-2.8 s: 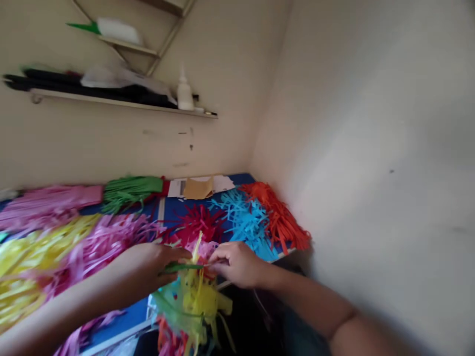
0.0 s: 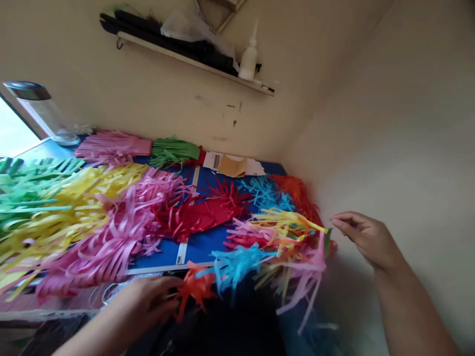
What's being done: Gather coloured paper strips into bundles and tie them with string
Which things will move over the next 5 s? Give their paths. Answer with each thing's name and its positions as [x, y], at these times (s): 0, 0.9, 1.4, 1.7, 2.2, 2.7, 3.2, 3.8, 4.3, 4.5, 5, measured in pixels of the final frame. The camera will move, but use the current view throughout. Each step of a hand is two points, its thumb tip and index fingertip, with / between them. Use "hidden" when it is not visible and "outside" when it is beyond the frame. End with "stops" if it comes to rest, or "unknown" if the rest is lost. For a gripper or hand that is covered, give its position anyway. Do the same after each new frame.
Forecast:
multicoloured paper tassel bundle on white string: [267, 255] [258, 278] [264, 320] [220, 294] [237, 276] [243, 289] [232, 282] [241, 279] [257, 237] [256, 231] [265, 229]
right hand: [328, 219]/[327, 220] [287, 244]/[288, 249] outside [413, 219]/[409, 215] [255, 251]/[253, 250] [259, 252]/[254, 248] [256, 250]/[250, 238] [260, 245]/[256, 235] [289, 212]/[285, 210] [279, 212]/[276, 199] [275, 199]/[272, 197]

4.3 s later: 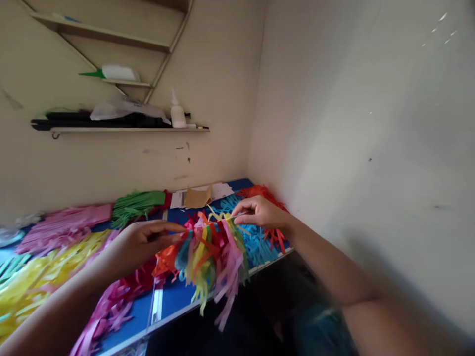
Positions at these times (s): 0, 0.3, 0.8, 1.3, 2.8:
multicoloured paper tassel bundle on white string: [208, 255] [209, 251] [220, 245] [207, 239] [236, 260]
left hand: [182, 231]/[184, 231] [192, 228]/[196, 220] [205, 231]/[203, 235] [180, 219]/[178, 222] [190, 242]/[197, 231]
right hand: [230, 222]/[229, 221] [226, 225]/[224, 214] [223, 214]/[223, 214] [225, 213]/[225, 212] [251, 233]/[256, 241]

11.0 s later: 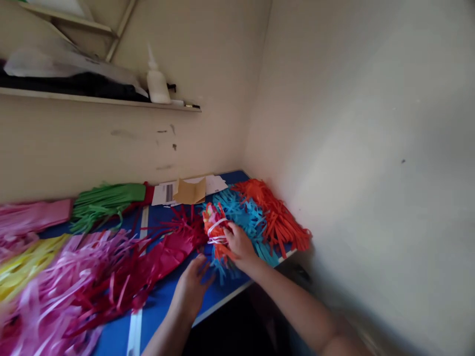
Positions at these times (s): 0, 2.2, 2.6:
multicoloured paper tassel bundle on white string: [217, 229] hidden [215, 261]
left hand: [202, 260]/[208, 258] [211, 351]/[198, 309] [210, 331]/[194, 298]
right hand: [222, 245]/[218, 231] [241, 325]/[227, 318] [217, 332]/[207, 327]

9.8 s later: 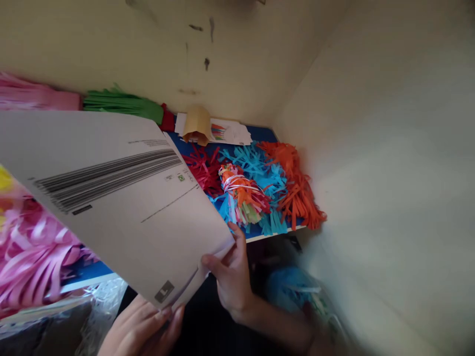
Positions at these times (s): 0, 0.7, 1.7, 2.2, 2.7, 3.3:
white printed packaging card with barcode: [126, 198] [121, 203] [133, 214] [179, 187] outside [216, 262]
right hand: [206, 259]/[228, 226] [203, 260]/[227, 230] [208, 262]/[221, 230] [203, 275]/[205, 258] outside/[236, 282] [259, 208]/[244, 211]

